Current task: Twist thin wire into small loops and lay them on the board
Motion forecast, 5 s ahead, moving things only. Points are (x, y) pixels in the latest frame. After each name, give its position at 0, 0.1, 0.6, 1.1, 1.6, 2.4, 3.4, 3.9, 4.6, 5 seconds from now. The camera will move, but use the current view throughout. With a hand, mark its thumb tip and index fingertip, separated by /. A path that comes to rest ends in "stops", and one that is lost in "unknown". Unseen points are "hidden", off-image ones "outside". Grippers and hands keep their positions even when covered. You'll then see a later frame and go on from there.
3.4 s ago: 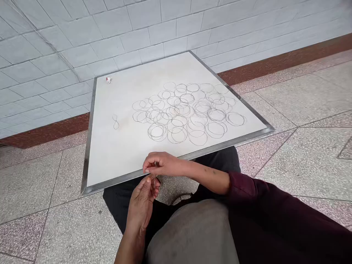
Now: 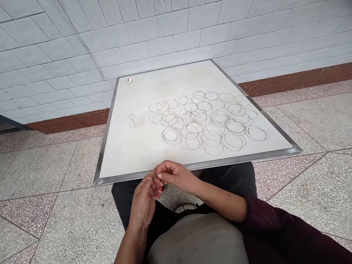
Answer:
thin metal wire loop: (156, 177) (156, 177) (156, 179) (156, 182) (159, 185) (160, 156) (170, 159) (174, 164) (170, 163) (170, 161)
left hand: (153, 175)/(160, 172) (154, 175)/(160, 172) (153, 177)/(150, 168) (157, 178)/(153, 168) (159, 179)/(157, 171) (161, 149)/(155, 141) (172, 150)/(165, 141) (176, 153)/(167, 142) (171, 155)/(160, 145) (171, 156)/(161, 147)
right hand: (157, 175)/(158, 176) (158, 176)/(158, 177) (158, 179)/(157, 178) (160, 186)/(153, 176) (161, 183)/(155, 180) (162, 156)/(155, 151) (170, 153)/(168, 151) (174, 155)/(173, 155) (170, 156)/(169, 156) (170, 156)/(169, 153)

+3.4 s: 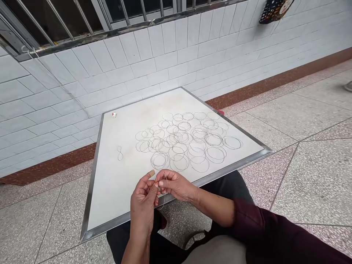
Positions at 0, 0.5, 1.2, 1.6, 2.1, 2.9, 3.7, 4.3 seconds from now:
thin metal wire loop: (160, 191) (165, 195) (162, 194) (162, 192) (165, 195) (168, 201) (167, 200) (156, 201)
left hand: (160, 181)/(154, 172) (164, 183)/(156, 172) (161, 186)/(151, 176) (161, 186)/(152, 177) (161, 191)/(157, 180) (165, 197)/(156, 180) (165, 198)/(155, 183) (153, 195)/(139, 185)
right hand: (159, 184)/(157, 182) (163, 185)/(163, 185) (161, 186)/(160, 186) (160, 186)/(160, 183) (162, 186)/(162, 186) (163, 193)/(162, 192) (162, 192)/(159, 192) (159, 196)/(159, 195)

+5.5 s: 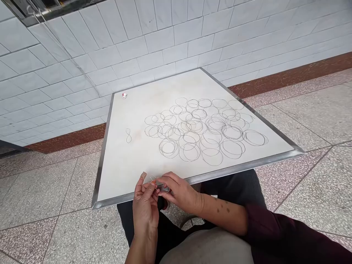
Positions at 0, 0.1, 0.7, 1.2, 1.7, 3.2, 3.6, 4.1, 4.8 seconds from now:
thin metal wire loop: (158, 187) (158, 187) (158, 190) (157, 194) (159, 195) (160, 201) (161, 199) (163, 203) (161, 203)
left hand: (155, 183)/(145, 173) (155, 183)/(145, 173) (153, 184)/(146, 176) (153, 187)/(147, 178) (153, 189)/(145, 177) (161, 198)/(146, 174) (164, 198)/(149, 174) (162, 201)/(142, 176) (161, 200)/(145, 179)
right hand: (161, 195)/(155, 182) (161, 195)/(155, 183) (162, 195)/(154, 190) (161, 196)/(155, 195) (158, 203)/(154, 194) (160, 197)/(160, 197) (161, 194)/(163, 196) stops

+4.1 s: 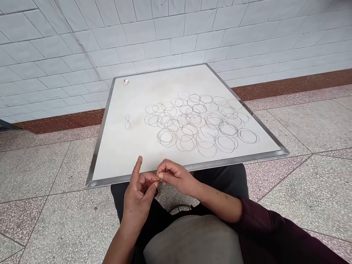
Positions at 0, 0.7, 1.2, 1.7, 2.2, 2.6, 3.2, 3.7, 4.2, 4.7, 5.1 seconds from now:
thin metal wire loop: (158, 183) (156, 182) (152, 179) (149, 180) (149, 183) (151, 184) (150, 183) (151, 183) (151, 182) (151, 184) (148, 183)
left hand: (158, 180)/(140, 157) (157, 180)/(143, 161) (152, 177)/(139, 162) (147, 178)/(136, 164) (148, 180)/(139, 167) (150, 181)/(141, 168) (152, 184)/(145, 170) (151, 183)/(148, 173) (152, 181)/(148, 172) (151, 182)/(149, 173) (149, 184)/(147, 173)
right hand: (158, 175)/(160, 177) (157, 175)/(158, 179) (151, 175)/(154, 177) (149, 173)/(152, 173) (150, 174)/(152, 174) (151, 174)/(154, 174) (152, 177)/(154, 177) (152, 179)/(153, 179) stops

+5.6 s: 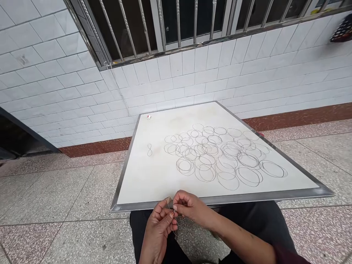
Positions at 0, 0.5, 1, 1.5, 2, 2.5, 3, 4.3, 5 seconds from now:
right hand: (172, 208)/(176, 207) (174, 206)/(174, 209) (174, 205)/(173, 205) (174, 206)/(171, 203) (173, 208)/(171, 207) (174, 206)/(172, 199) (174, 203)/(172, 201) (174, 203)/(170, 202) (174, 202)/(175, 201)

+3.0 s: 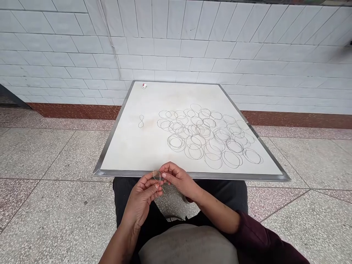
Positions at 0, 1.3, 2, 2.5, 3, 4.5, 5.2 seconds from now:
thin metal wire loop: (158, 183) (160, 183) (160, 182) (160, 183) (159, 183) (160, 181) (158, 193)
right hand: (162, 174)/(160, 172) (162, 174)/(158, 173) (162, 173)/(162, 172) (162, 173)/(159, 174) (164, 173)/(158, 174) (162, 178)/(163, 180) (161, 185)/(162, 188)

